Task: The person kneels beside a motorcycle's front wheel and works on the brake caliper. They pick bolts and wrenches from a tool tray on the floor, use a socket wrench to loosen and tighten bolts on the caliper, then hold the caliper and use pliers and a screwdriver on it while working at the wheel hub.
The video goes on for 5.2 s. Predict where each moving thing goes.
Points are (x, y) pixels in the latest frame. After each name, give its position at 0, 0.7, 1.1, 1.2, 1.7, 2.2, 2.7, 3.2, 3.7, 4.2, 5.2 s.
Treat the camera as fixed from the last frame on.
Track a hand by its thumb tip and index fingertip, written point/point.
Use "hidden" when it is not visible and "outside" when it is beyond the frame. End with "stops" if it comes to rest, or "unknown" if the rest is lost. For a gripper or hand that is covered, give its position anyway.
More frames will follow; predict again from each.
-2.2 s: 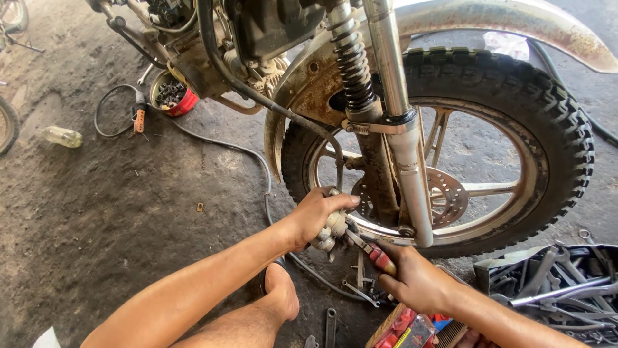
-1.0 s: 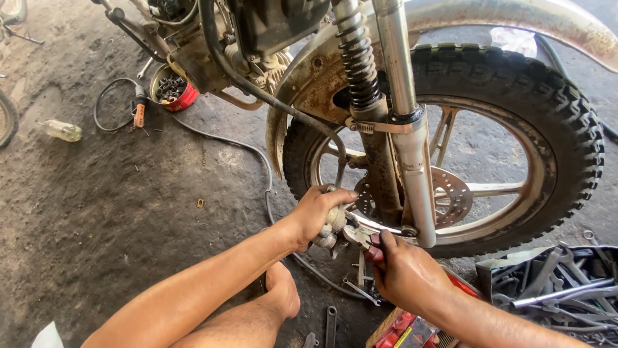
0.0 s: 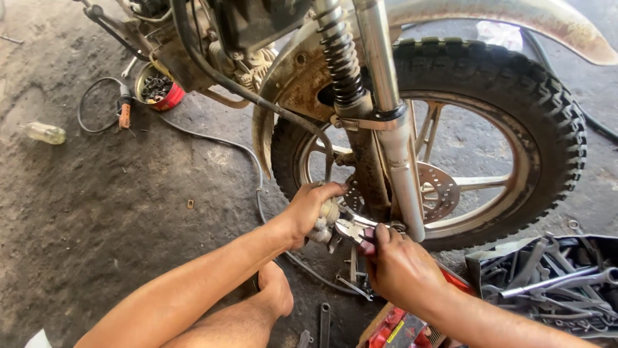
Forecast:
pliers with red and yellow handles: (363, 239) (381, 266) (496, 216) (502, 185) (502, 165) (420, 274) (367, 262) (365, 261) (363, 258) (359, 259) (358, 262)
left hand: (341, 187)/(347, 203) (353, 181)/(360, 197) (355, 182)/(359, 198) (356, 182)/(360, 197) (356, 182)/(358, 201) (353, 180)/(360, 195) (353, 180)/(352, 198) (352, 182)/(354, 196) (353, 183)/(355, 198) (352, 187)/(354, 199) (347, 190)/(352, 198)
right hand: (372, 256)/(383, 240) (378, 301)/(381, 268) (465, 214)/(485, 196) (471, 190)/(490, 175) (465, 184)/(475, 170) (401, 294)/(406, 284) (361, 293)/(372, 288) (360, 293)/(370, 289) (360, 290)/(372, 287) (366, 291)/(356, 268) (361, 286)/(363, 243)

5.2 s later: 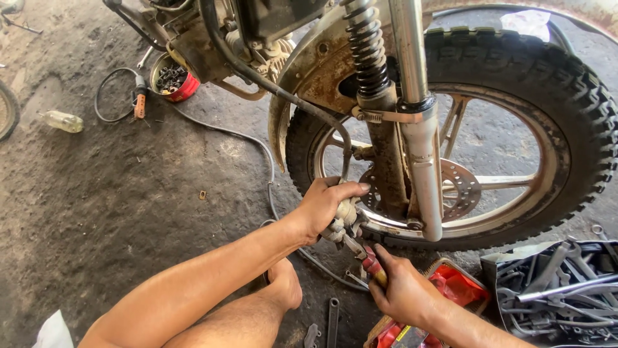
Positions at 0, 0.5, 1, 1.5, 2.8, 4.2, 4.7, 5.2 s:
silver brake caliper: (344, 218) (344, 217) (346, 211) (347, 212) (353, 208) (352, 214) stops
pliers with red and yellow handles: (368, 259) (368, 258) (370, 248) (372, 246) (372, 246) (368, 278) (363, 279) (420, 274)
left hand: (361, 186)/(364, 195) (362, 181)/(365, 194) (361, 177)/(362, 185) (364, 176)/(369, 178) (370, 166)/(379, 181) (367, 175)/(369, 192) (364, 175)/(363, 188) (367, 171)/(374, 191)
right hand: (371, 284)/(373, 240) (373, 279)/(376, 240) (375, 267)/(382, 241) (376, 257)/(386, 245) (378, 271)/(389, 249) (369, 282)/(363, 228) (366, 286)/(358, 236) (409, 299)/(405, 256)

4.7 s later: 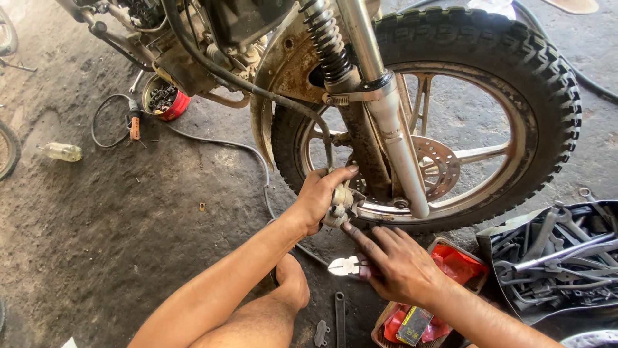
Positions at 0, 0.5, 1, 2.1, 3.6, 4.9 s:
pliers with red and yellow handles: (359, 268) (414, 258) (380, 247) (377, 245) (366, 250) (365, 257)
left hand: (350, 167)/(352, 181) (350, 162)/(362, 182) (351, 162)/(363, 184) (353, 164)/(363, 181) (351, 189)/(346, 197) (349, 188)/(339, 187)
right hand: (364, 275)/(350, 227) (405, 283)/(398, 242) (390, 268)/(396, 254) (390, 265)/(395, 225) (380, 273)/(368, 238) (378, 279)/(360, 245)

